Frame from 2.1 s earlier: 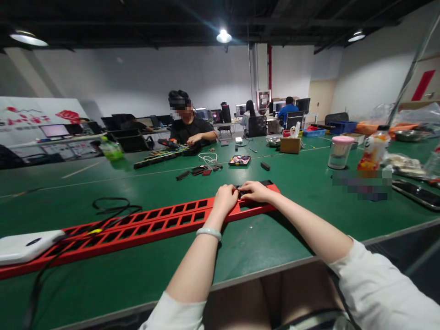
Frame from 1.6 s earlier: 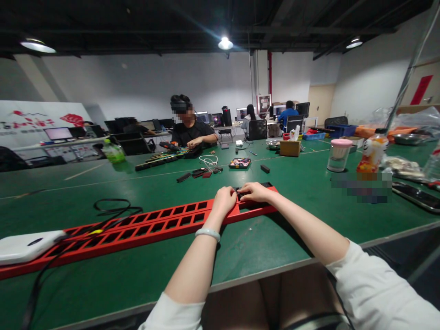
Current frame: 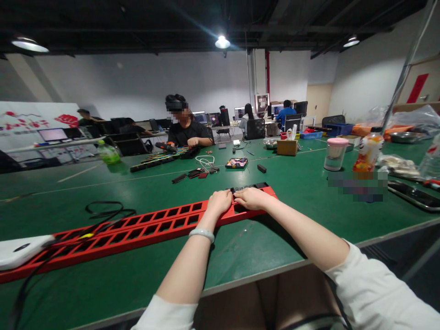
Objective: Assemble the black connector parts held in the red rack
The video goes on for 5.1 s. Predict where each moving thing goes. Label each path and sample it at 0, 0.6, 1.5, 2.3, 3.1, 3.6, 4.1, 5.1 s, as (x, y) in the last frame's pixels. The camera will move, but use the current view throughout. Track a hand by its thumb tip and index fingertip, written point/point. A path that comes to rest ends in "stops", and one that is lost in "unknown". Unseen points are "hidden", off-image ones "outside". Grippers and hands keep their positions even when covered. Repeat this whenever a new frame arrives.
small black connector part: (232, 192) (222, 190) (226, 187) (243, 189) (237, 194) stops
left hand: (231, 192)/(232, 194) (224, 193)/(217, 193) (225, 190)/(227, 188) (240, 190)/(243, 188) (236, 194)/(234, 193) (236, 194)/(235, 195) stops
right hand: (236, 202)/(234, 200) (236, 202)/(236, 201) (239, 199)/(235, 195) (242, 192)/(237, 187) (243, 200)/(237, 193) stops

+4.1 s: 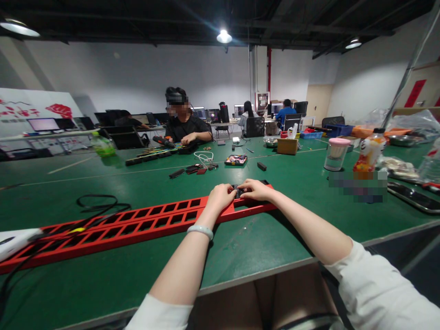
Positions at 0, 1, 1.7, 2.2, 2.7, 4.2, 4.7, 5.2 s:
left hand: (236, 191)/(234, 193) (236, 191)/(234, 193) (236, 191)/(234, 193) (237, 190)/(234, 193) (237, 190)/(235, 190) (238, 192)/(243, 188) (239, 193)/(245, 186) (240, 194)/(246, 183)

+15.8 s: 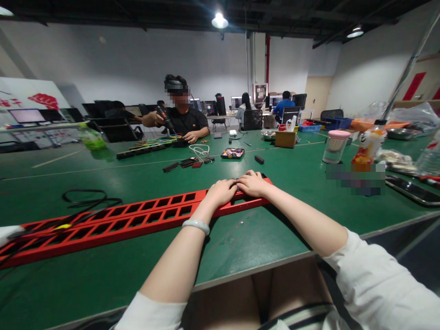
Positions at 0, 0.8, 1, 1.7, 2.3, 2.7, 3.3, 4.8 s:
right hand: (238, 185)/(236, 184) (242, 174)/(243, 179) (241, 180)/(239, 174) (241, 185)/(237, 183) stops

